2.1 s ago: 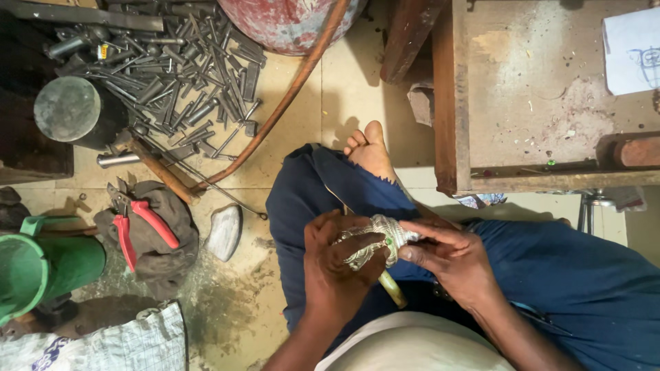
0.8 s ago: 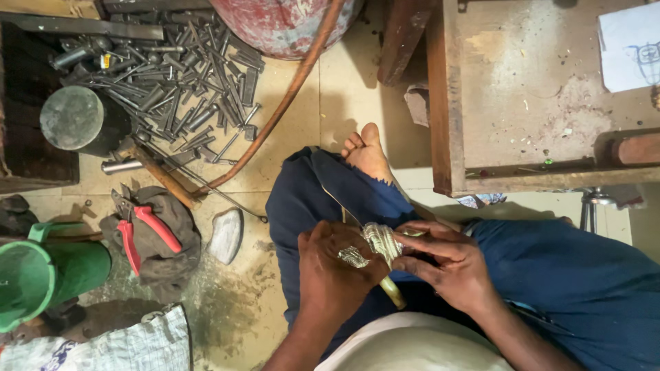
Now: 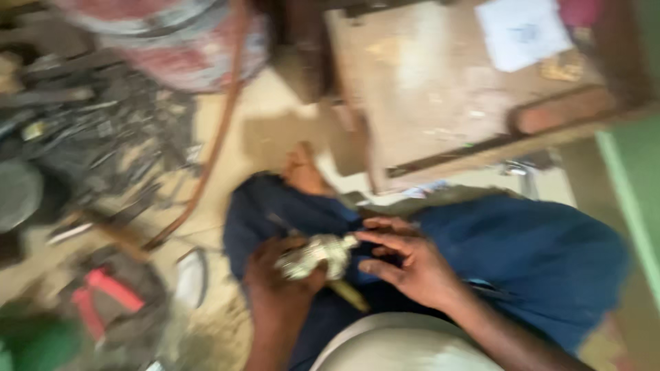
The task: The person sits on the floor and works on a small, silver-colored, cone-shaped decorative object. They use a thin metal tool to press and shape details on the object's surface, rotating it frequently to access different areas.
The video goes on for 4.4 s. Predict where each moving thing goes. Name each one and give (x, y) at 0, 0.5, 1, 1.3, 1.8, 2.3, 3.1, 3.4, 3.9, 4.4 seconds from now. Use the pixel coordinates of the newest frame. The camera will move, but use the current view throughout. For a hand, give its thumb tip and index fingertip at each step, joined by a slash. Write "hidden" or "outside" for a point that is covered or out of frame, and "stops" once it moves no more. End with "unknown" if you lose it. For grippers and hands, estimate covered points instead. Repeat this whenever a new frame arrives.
silver cone-shaped ornamental crown: (315, 257) (302, 266) (291, 275) (282, 297) (273, 313) (255, 302) (244, 286) (251, 286) (249, 279) (200, 305)
long thin metal file: hidden (421, 297) (421, 297) (421, 297) (399, 309) (576, 334) hidden hidden hidden hidden
right hand: (368, 267)/(361, 238) outside (628, 358)/(633, 341) (479, 353)/(461, 327) (414, 344)/(411, 333) outside outside/(523, 370) unknown

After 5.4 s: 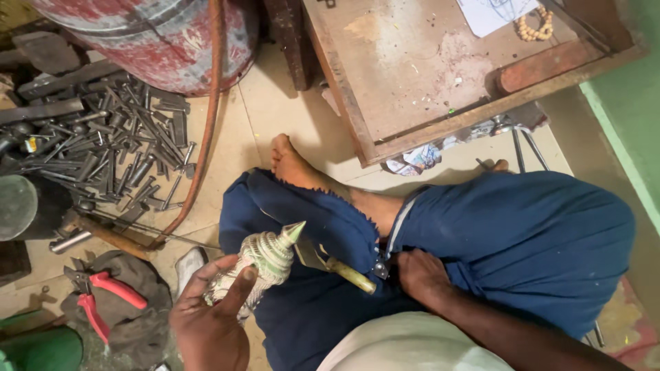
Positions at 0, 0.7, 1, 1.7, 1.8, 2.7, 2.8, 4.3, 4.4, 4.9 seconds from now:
silver cone-shaped ornamental crown: (253, 268) (309, 242) (311, 233) (303, 226) (302, 226) (282, 220) (281, 217) (282, 202) (280, 205) (273, 203)
short flat metal shaping tool: hidden hidden (425, 259) (401, 221) (389, 201) (311, 195) (306, 185) (294, 188) (290, 195) (279, 188)
left hand: (251, 274)/(237, 260) (312, 246)/(305, 229) (318, 238)/(311, 225) (320, 230)/(309, 219) (320, 230)/(308, 219) (307, 222)/(292, 211) (305, 222)/(291, 210) (290, 197)/(287, 186) (289, 197)/(286, 186) (287, 193)/(279, 181)
right hand: (392, 256)/(389, 261) (407, 269)/(403, 267) (432, 263)/(419, 257) (393, 239)/(388, 220) (384, 220)/(380, 196) (318, 199)/(311, 172) (308, 196)/(300, 170) (307, 193)/(301, 180) (304, 202)/(293, 191) (298, 191)/(279, 180)

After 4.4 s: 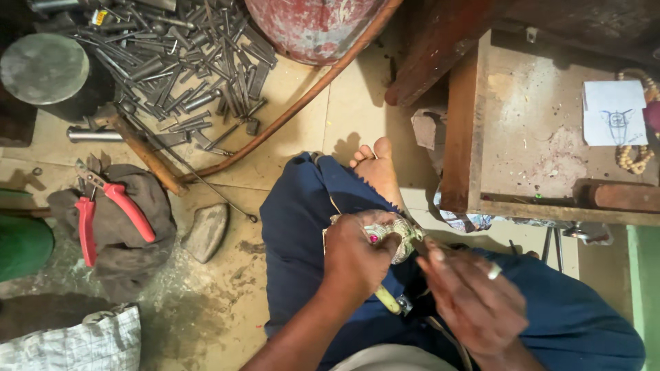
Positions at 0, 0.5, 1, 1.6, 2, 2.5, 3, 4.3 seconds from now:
silver cone-shaped ornamental crown: (379, 238) (371, 232) (369, 224) (380, 216) (387, 219) (397, 228) (396, 230) (400, 233)
short flat metal shaping tool: (421, 246) (411, 234) (403, 217) (427, 214) (425, 216) (474, 213) hidden hidden
left hand: (396, 237)/(390, 222) (393, 231)/(385, 214) (392, 225)/(388, 204) (394, 213)/(389, 198) (396, 219)/(392, 206) (408, 236)/(402, 214) (417, 249)/(405, 222) (417, 250)/(406, 217)
right hand: (427, 257)/(436, 249) (424, 243)/(426, 232) (417, 223)/(422, 206) (430, 222)/(443, 212) (434, 234)/(445, 221) (485, 225)/(496, 200) (459, 252)/(437, 225) (457, 263)/(431, 235)

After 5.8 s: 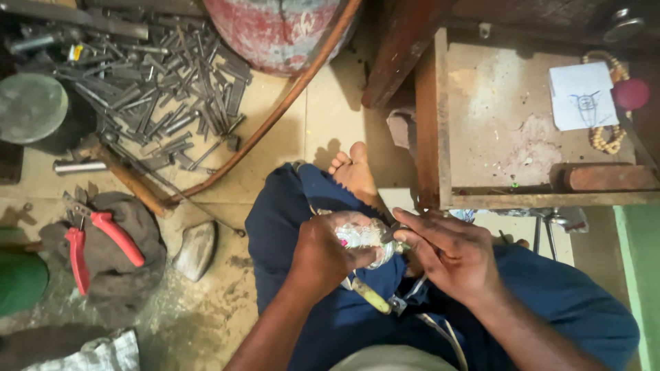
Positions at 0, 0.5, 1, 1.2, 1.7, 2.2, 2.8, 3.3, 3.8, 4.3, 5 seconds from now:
short flat metal shaping tool: (392, 234) (404, 233) (403, 228) (403, 227) (398, 234) (425, 238) (409, 238) (403, 239) (417, 234) (419, 232) (409, 241)
left hand: (377, 254)/(365, 231) (377, 254)/(366, 232) (379, 253)/(365, 229) (379, 254)/(367, 228) (380, 255)/(368, 230) (383, 244)/(378, 227) (380, 234)/(380, 228) stops
right hand: (409, 233)/(408, 208) (418, 238)/(425, 215) (412, 235)/(415, 211) (411, 233)/(413, 208) (410, 240)/(412, 215) (438, 247)/(448, 225) (421, 248)/(435, 235) (410, 253)/(422, 242) (423, 244)/(437, 234) (420, 241)/(432, 219) (415, 252)/(433, 241)

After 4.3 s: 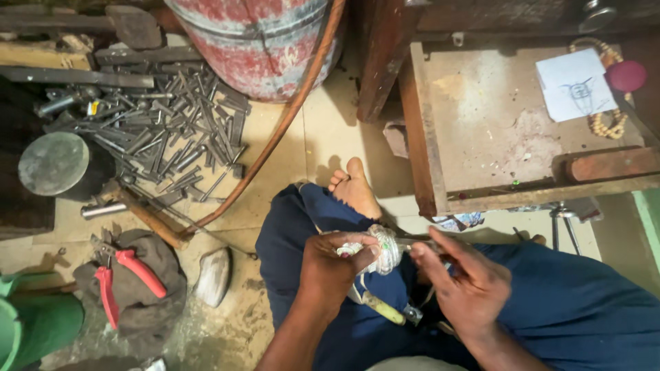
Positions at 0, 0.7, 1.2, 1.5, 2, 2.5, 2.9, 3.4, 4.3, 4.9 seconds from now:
silver cone-shaped ornamental crown: (371, 250) (371, 250) (408, 226) (440, 226) (464, 217) (521, 240) (519, 247) (514, 246) (542, 344) (513, 353)
short flat metal shaping tool: (415, 242) (405, 252) hidden hidden hidden hidden hidden hidden hidden hidden
left hand: (377, 251)/(378, 244) (377, 251)/(376, 245) (411, 259)/(409, 239) (450, 275)/(438, 231) (400, 186)/(374, 165) (478, 210)/(450, 186) (511, 229)/(482, 194) (522, 235)/(493, 188) (481, 346)/(466, 268) (526, 364)/(507, 289)
right hand: (417, 251)/(426, 228) (413, 262)/(428, 250) (481, 244)/(462, 230) (490, 233)/(493, 204) (535, 247)/(550, 209) (645, 313)/outside (632, 310)/outside (639, 300)/(651, 270) (566, 357)/(542, 300) (528, 356)/(497, 314)

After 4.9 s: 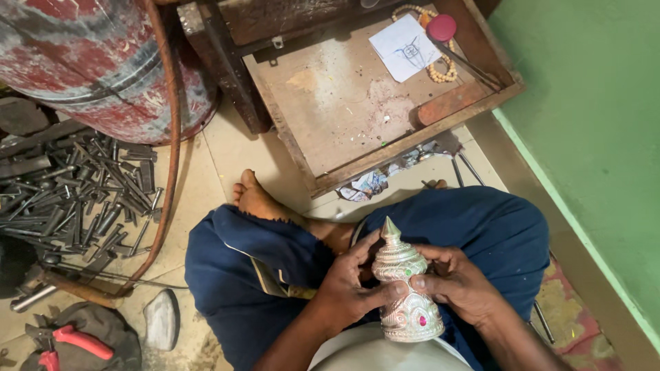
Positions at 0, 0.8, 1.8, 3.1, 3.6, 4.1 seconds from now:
silver cone-shaped ornamental crown: (404, 285) (341, 257) (288, 244) (270, 90) (269, 189) hidden
left hand: (401, 290)/(390, 234) (338, 271)/(314, 202) (303, 264)/(240, 188) (292, 116)/(311, 72) (293, 188)/(249, 128) unknown
right hand: (415, 283)/(396, 258) (373, 262)/(366, 212) (333, 251)/(324, 229) (410, 232)/(406, 221) (400, 303)/(382, 281) (601, 299)/(600, 284)

